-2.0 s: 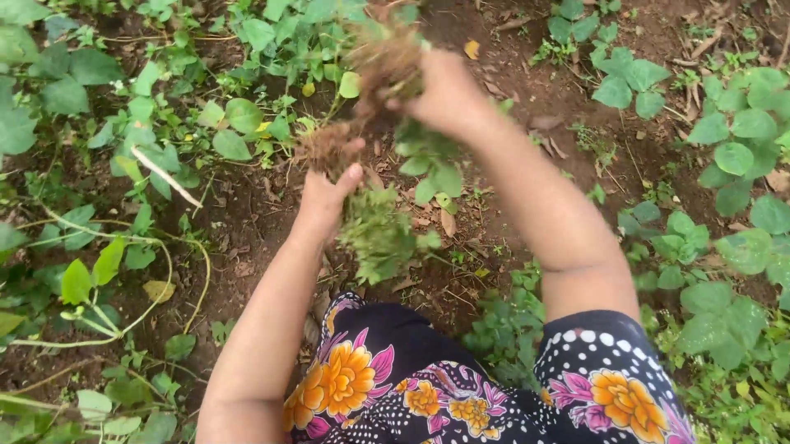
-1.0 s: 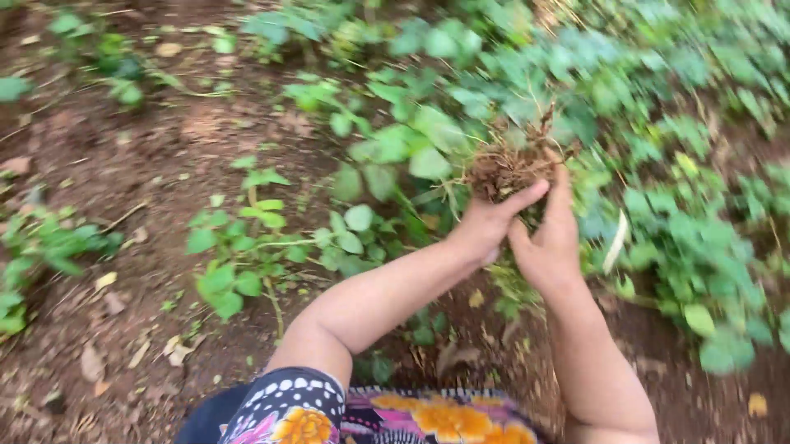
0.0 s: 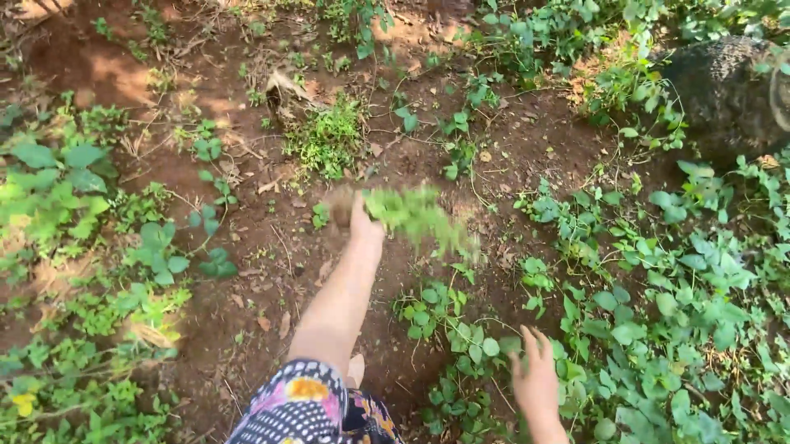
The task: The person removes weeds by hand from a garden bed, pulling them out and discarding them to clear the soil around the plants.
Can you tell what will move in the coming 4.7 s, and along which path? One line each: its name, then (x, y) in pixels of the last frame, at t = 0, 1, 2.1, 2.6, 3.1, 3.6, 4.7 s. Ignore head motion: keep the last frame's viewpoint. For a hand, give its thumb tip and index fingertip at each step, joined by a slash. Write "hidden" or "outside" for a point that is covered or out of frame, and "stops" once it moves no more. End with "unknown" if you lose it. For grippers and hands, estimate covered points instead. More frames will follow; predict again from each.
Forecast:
left hand: (360, 192)/(379, 192) (472, 244)/(463, 242) (711, 430)/(695, 422) outside outside outside outside/(543, 438)
right hand: (509, 354)/(526, 326) outside outside outside outside outside (542, 389)/(541, 388)

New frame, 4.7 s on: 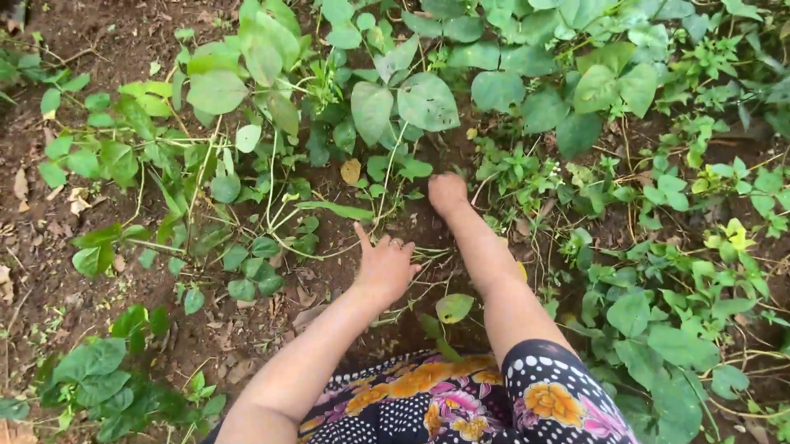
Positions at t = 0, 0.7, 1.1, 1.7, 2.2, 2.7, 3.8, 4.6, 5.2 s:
trailing bean vine with a pale pod: (290, 222) (290, 222) (288, 229) (284, 216) (277, 216) (275, 219) (298, 215) (305, 217) (290, 216)
left hand: (417, 267)/(409, 248) (400, 276)/(392, 259) (383, 245)/(379, 235) (377, 206)/(368, 213) (376, 229)/(375, 234) (349, 184)/(355, 184) (388, 252)/(375, 260) (486, 312)/(479, 313) (472, 286)/(467, 276)
right hand: (435, 187)/(437, 188) (393, 202)/(401, 193) (389, 200)/(393, 199) (421, 186)/(420, 187) (376, 205)/(371, 206) (371, 206)/(373, 211) (483, 231)/(481, 220) (535, 224)/(542, 222) (466, 236)/(465, 236)

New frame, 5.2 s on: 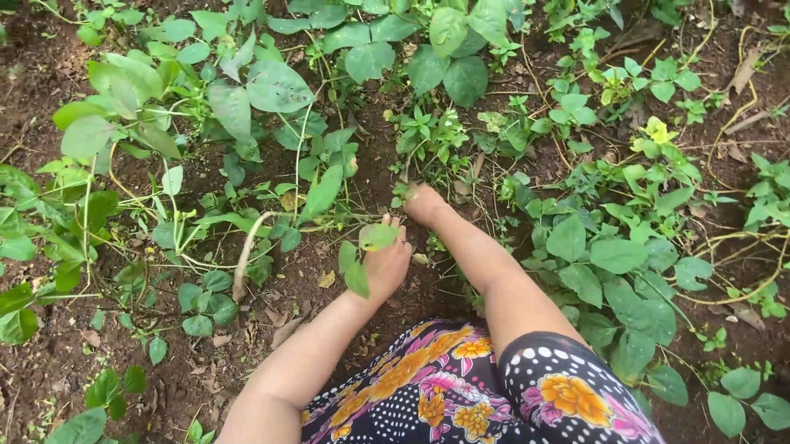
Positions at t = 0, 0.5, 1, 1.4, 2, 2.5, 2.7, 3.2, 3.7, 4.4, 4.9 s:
small bunch of white-flowered weeds: (430, 137) (432, 141) (420, 132) (437, 137) (466, 136) (456, 139) (415, 150) (357, 165) (313, 151) (297, 144) (283, 143)
trailing bean vine with a pale pod: (197, 228) (198, 230) (204, 230) (204, 232) (219, 223) (239, 207) (237, 208) (237, 210) (219, 228) (204, 220) (198, 230)
left hand: (410, 250)/(405, 242) (400, 246)/(398, 240) (402, 247)/(401, 240) (400, 246)/(400, 239) (416, 194)/(428, 198) (446, 169)/(457, 179) (425, 179)/(432, 189) (368, 156)/(366, 164) (329, 164)/(338, 148) (309, 170)/(308, 166) (309, 171)/(313, 160)
right hand: (409, 209)/(409, 209) (412, 197)/(414, 197) (378, 137)/(371, 138) (416, 162)/(419, 163) (454, 118)/(455, 116) (413, 160)/(410, 165) (408, 169)/(381, 163) (356, 206)/(339, 189) (424, 137)/(417, 141) (418, 147)/(422, 151) (366, 127)/(367, 126)

